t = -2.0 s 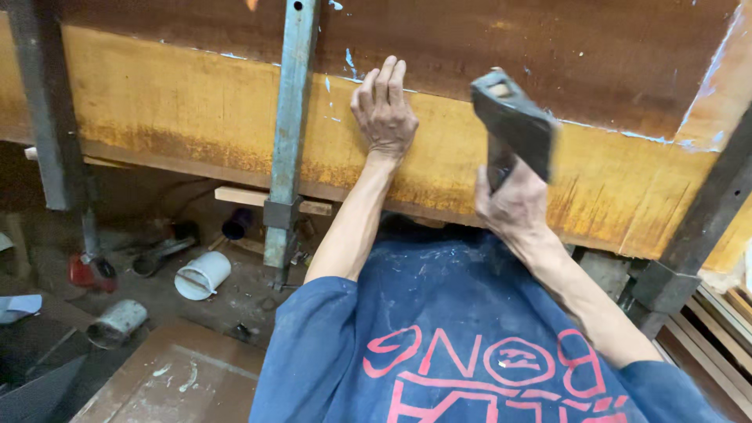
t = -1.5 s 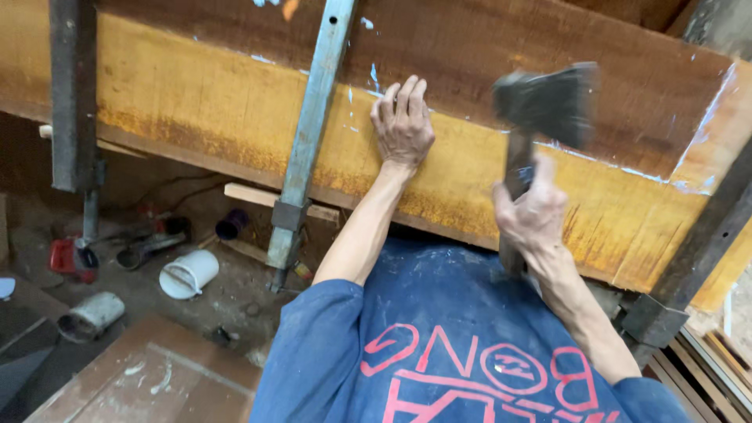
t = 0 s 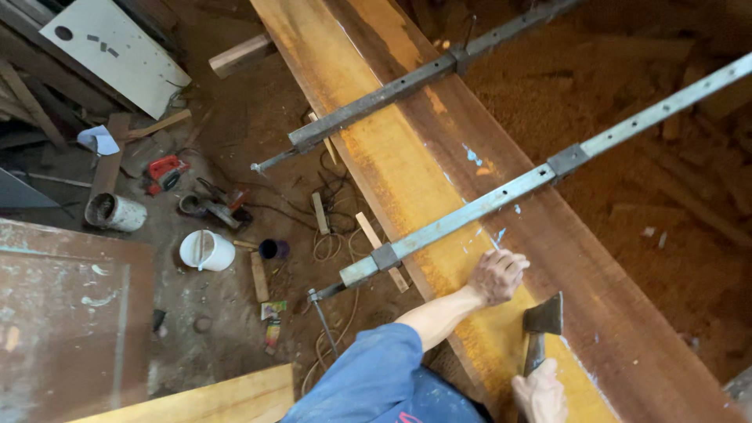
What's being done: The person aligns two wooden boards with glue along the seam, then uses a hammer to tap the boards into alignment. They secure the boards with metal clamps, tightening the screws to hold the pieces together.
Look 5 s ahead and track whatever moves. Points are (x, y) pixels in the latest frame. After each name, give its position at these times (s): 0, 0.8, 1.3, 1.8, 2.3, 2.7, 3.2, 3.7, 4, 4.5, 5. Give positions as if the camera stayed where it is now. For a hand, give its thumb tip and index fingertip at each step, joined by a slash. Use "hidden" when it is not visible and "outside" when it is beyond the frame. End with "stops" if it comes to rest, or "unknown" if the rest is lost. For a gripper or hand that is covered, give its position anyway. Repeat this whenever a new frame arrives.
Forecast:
hatchet with wooden handle: (537, 341) (521, 320) (352, 276) (316, 260) (333, 209) (384, 162) (418, 160) (443, 99) (422, 140) (417, 161) (475, 106)
left hand: (520, 276)/(525, 264) (429, 320)/(424, 326) (267, 270)/(280, 277) (290, 221)/(294, 213) (333, 141)/(341, 128) (389, 116)/(406, 103) stops
right hand: (521, 379)/(542, 372) (490, 349)/(504, 340) (314, 289)/(334, 279) (288, 262)/(309, 250) (305, 205)/(328, 203) (359, 146)/(373, 156) (396, 156)/(423, 155) (411, 80)/(423, 89) (405, 126)/(426, 128) (395, 152)/(413, 157) (416, 77)/(433, 77)

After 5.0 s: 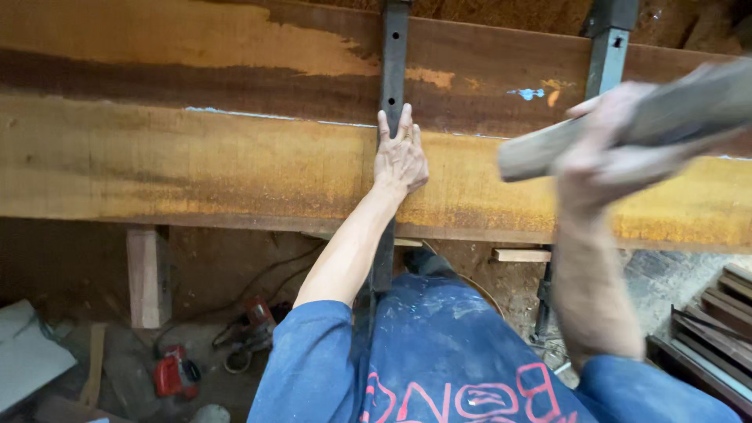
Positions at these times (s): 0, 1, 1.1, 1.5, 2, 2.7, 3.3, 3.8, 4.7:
hatchet with wooden handle: (658, 118) (459, 148) (459, 151) (467, 146) (451, 163) (446, 204) stops
metal clamp screw handle: (561, 340) (561, 340) (561, 340) (561, 340) (561, 340) (561, 340) (550, 324) (527, 318) hidden
left hand: (419, 156)/(413, 124) (414, 155)/(411, 127) (387, 143)/(384, 117) (362, 141)/(361, 113) (362, 143)/(363, 114) (359, 140)/(357, 109) (509, 282)/(512, 272) (546, 321)/(532, 314) (559, 309)/(543, 304)
right hand: (520, 139)/(547, 122) (453, 176)/(468, 160) (453, 177)/(469, 161) (456, 175)/(471, 162) (445, 175)/(461, 159) (438, 225)/(470, 214) (618, 322)/(634, 326) (567, 308)/(560, 310) (486, 281)/(480, 287)

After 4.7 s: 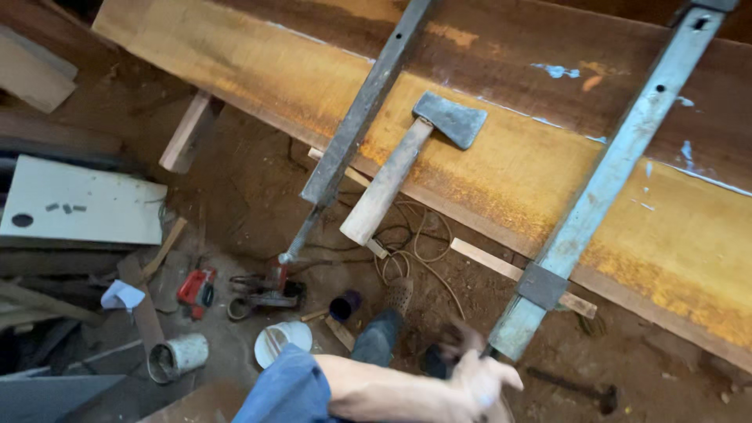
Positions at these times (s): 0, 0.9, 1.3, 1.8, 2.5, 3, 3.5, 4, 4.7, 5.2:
metal clamp screw handle: hidden (490, 406) outside outside (507, 408) (473, 388) (477, 380) (490, 402) (523, 416) outside
left hand: (516, 378)/(504, 371) (523, 366)/(496, 356) (502, 384)/(487, 370) (498, 388)/(474, 383) (491, 381)/(514, 387) (495, 385)/(482, 388) (502, 378)/(493, 386) (528, 374)/(513, 389) (521, 422)/(495, 417) (506, 409)/(476, 401)
right hand: (461, 322)/(452, 327) (486, 421)/(494, 405) outside outside (585, 399)/(579, 411) (497, 346)/(488, 353) (493, 358)/(492, 354) (482, 410)/(495, 402) outside outside

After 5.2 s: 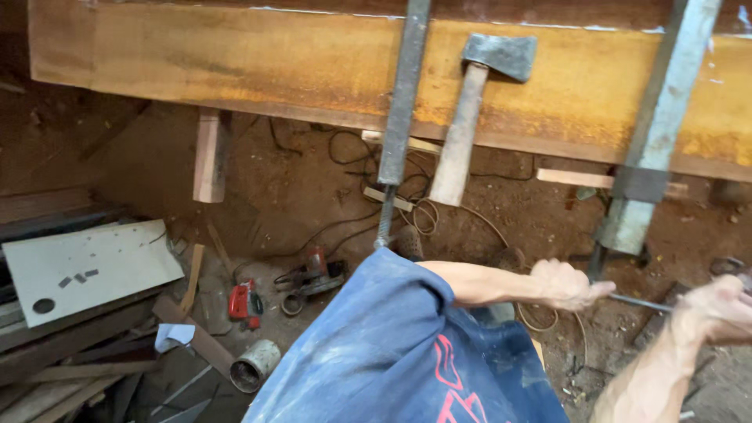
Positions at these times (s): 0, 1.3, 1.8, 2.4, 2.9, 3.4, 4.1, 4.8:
dark gray bar clamp: (407, 71) (407, 71) (410, 24) (409, 48) (413, 31) (424, 41) (413, 68) (424, 85)
metal clamp screw handle: (644, 303) (629, 291) stops
left hand: (613, 289)/(575, 293) (472, 264)/(466, 251) (388, 241)/(382, 232) (364, 249)/(359, 241) (398, 263)/(404, 256) (519, 275)/(504, 265) (401, 228)/(397, 220) (410, 218)/(412, 208)
right hand: (714, 283)/(718, 285) (691, 286)/(714, 285) (402, 228)/(403, 227) (418, 230)/(416, 227) (401, 223)/(383, 227) (412, 220)/(398, 224) (494, 220)/(491, 232) (441, 214)/(434, 216)

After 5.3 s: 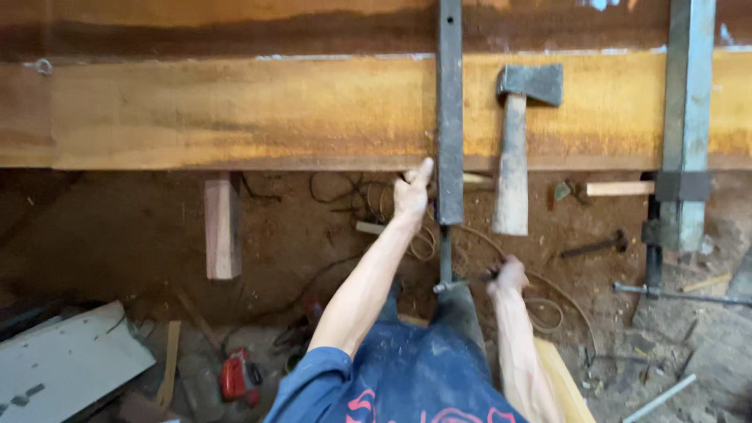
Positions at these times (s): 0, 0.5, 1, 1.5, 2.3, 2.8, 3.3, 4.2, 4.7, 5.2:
dark gray bar clamp: (449, 82) (427, 7) (445, 29) (475, 80) outside outside outside outside (232, 31) (247, 75)
pale wooden block with dark holes: (464, 179) (470, 175) (469, 171) (438, 195) (366, 119) (375, 107) (369, 109) stops
left hand: (426, 167)/(407, 182) (433, 163)/(433, 170) (431, 166)/(435, 175) (435, 174)/(427, 189) (311, 105)/(327, 122) (361, 76)/(317, 72) (358, 115)/(351, 116) (264, 146)/(260, 140) (259, 144)/(255, 136) (252, 128)/(255, 126)
right hand: (509, 256)/(507, 258) (460, 304)/(459, 296) (399, 276)/(402, 269) (519, 273)/(511, 273) (567, 253)/(582, 250) (591, 99)/(556, 99) outside/(470, 26) (247, 21)/(241, 45) (264, 133)/(271, 117) (261, 155)/(275, 140)

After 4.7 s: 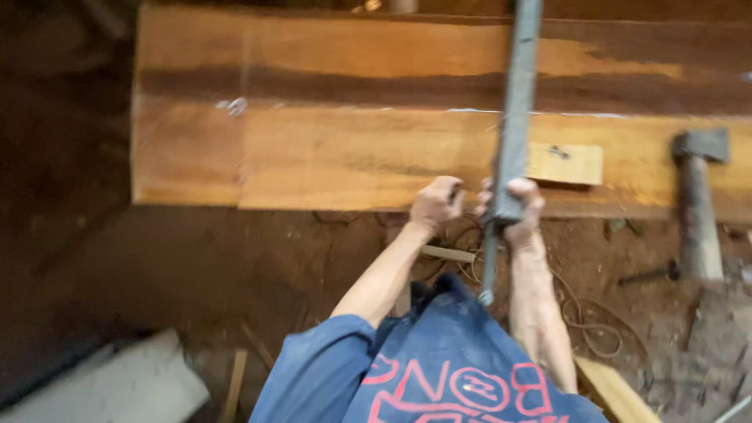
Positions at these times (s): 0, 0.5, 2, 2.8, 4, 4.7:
dark gray bar clamp: (518, 100) (530, 138) (516, 97) (500, 88) (382, 63) (346, 114)
left hand: (462, 190)/(459, 182) (462, 176)/(457, 173) (541, 33)/(495, 9) (540, 10)/outside outside (353, 70)/(336, 26)
right hand: (517, 187)/(496, 169) (529, 210)/(514, 192) (486, 230)/(509, 224) (459, 229)/(479, 220) (379, 223)/(398, 211) (337, 231)/(356, 221)

